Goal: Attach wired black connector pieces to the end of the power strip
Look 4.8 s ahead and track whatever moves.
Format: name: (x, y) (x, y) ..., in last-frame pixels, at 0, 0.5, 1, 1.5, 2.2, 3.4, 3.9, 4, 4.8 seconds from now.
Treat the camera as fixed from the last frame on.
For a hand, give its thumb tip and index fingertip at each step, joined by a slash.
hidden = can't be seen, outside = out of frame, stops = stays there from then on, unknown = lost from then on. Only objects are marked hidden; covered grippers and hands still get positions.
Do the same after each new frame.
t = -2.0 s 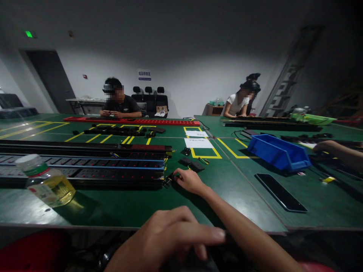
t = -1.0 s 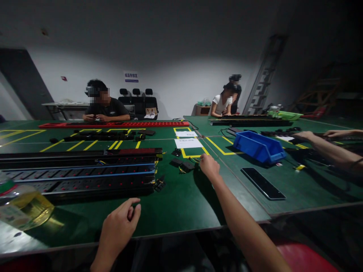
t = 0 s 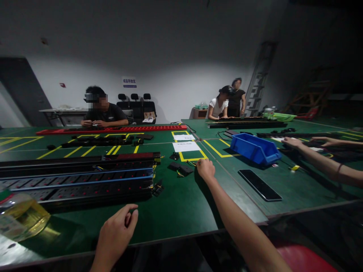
short yellow-green wire: hidden hidden hidden (194, 160) (192, 163) (153, 164) stops
left hand: (136, 211)/(137, 211) (136, 211)/(137, 211) (136, 212)/(136, 211) (136, 211)/(137, 211) (137, 211)/(137, 212) (135, 214)/(139, 217) stops
right hand: (199, 163)/(198, 164) (198, 158)/(196, 158) (198, 163)/(198, 162) (197, 162)/(196, 159) (197, 165)/(195, 165) (153, 163)/(152, 162) (154, 162)/(152, 161) (155, 163)/(152, 162) (156, 165)/(153, 166)

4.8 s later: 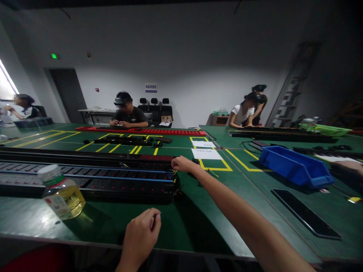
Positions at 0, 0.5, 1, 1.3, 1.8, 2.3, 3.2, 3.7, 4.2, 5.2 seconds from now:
left hand: (158, 215)/(160, 220) (159, 212)/(162, 216) (172, 169)/(172, 165) (172, 169)/(173, 166) (174, 169)/(174, 166) stops
right hand: (176, 168)/(173, 169) (182, 167)/(177, 164) (183, 176)/(177, 173) (183, 179)/(177, 173) (183, 179)/(178, 174) (182, 179)/(177, 173) (182, 178)/(178, 176) (180, 182)/(172, 177) (179, 181)/(172, 173) (189, 168)/(186, 168)

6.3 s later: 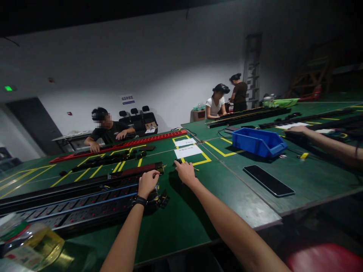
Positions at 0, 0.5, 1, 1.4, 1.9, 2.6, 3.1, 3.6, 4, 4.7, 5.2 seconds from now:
black plastic connector piece: hidden (179, 165) (173, 170) (167, 174) (167, 173) (164, 174) (162, 178) stops
right hand: (177, 167)/(175, 162) (182, 161)/(180, 158) (173, 164)/(173, 166) (169, 173)/(171, 168) (170, 175)/(171, 167) (165, 177)/(168, 169) (162, 178)/(162, 175) (162, 180)/(162, 178) (163, 184)/(160, 173) (164, 185)/(157, 172) (168, 181)/(162, 173)

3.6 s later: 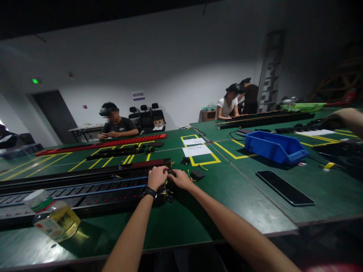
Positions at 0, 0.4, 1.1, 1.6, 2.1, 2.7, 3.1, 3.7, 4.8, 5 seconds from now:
short yellow-green wire: hidden hidden (192, 180) (192, 180) (192, 180) (184, 174) (182, 171) (176, 160) (168, 167) (168, 166)
right hand: (169, 175)/(169, 173) (170, 179)/(168, 168) (171, 180)/(165, 167) (175, 176)/(169, 168) (186, 173)/(191, 170) (190, 181)/(188, 176) (188, 177)/(188, 174) (176, 166)/(176, 167) (168, 170)/(168, 173) (168, 171)/(167, 172)

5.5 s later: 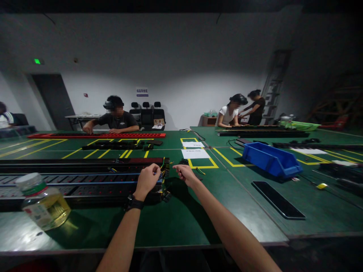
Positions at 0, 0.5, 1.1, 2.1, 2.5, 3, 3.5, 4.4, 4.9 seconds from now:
black plastic connector piece: (195, 177) (195, 177) (195, 177) (195, 177) (195, 177) (195, 177) (193, 176) (178, 175) (170, 178)
short yellow-green wire: (162, 164) (161, 173) (164, 171) (165, 174) (166, 178) hidden hidden hidden hidden
left hand: (159, 169)/(160, 171) (158, 166)/(158, 171) (161, 172)/(160, 176) (163, 173)/(160, 179) (164, 177)/(164, 178) stops
right hand: (174, 168)/(173, 168) (174, 169)/(175, 170) (174, 170)/(173, 171) (171, 171)/(172, 173) (173, 172)/(172, 173) (195, 154)/(192, 155) (190, 179)/(195, 174) (181, 174)/(178, 172) (175, 180)/(172, 177)

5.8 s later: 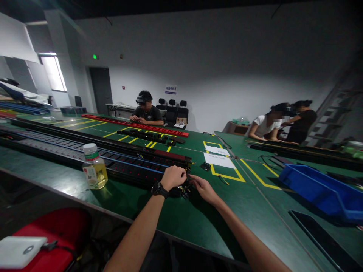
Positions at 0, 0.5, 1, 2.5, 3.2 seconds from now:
short yellow-green wire: (223, 180) (223, 180) (223, 180) (213, 168) (195, 162)
right hand: (193, 182)/(188, 176) (193, 183)/(186, 175) (193, 182)/(187, 175) (212, 170)/(212, 175) (197, 163)/(197, 162)

